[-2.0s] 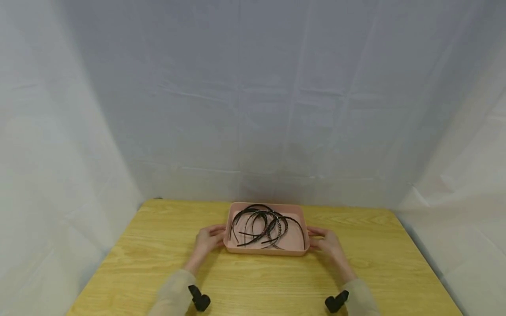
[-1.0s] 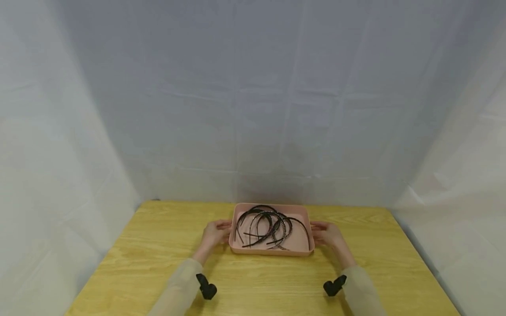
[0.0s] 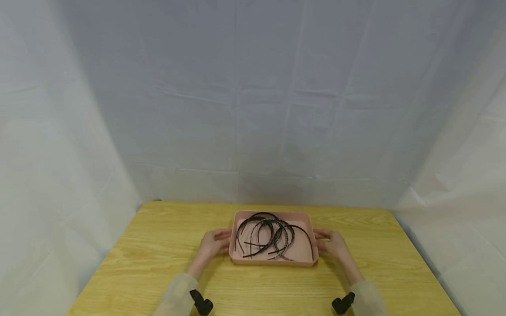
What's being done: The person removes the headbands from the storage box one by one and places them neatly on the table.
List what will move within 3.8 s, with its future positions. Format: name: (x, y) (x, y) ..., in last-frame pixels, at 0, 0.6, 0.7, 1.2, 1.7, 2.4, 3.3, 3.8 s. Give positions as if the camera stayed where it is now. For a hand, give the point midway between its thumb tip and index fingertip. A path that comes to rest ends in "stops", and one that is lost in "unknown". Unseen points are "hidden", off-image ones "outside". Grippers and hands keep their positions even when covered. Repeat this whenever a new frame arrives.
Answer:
left hand: (226, 232) (226, 232) (226, 233) (227, 233) (227, 233) (227, 233) (232, 213) (247, 220)

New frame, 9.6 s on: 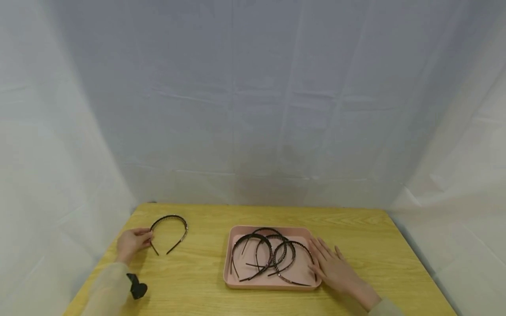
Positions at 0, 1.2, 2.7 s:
left hand: (148, 230) (150, 216) (222, 211)

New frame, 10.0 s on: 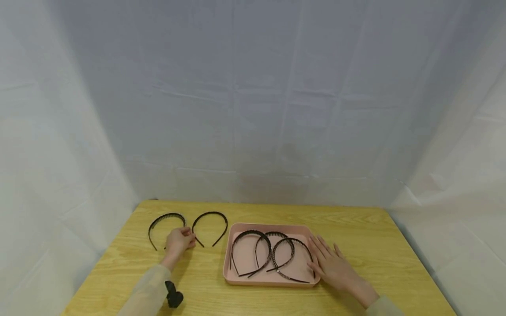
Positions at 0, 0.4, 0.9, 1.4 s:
left hand: (188, 229) (191, 224) (204, 214) (225, 214)

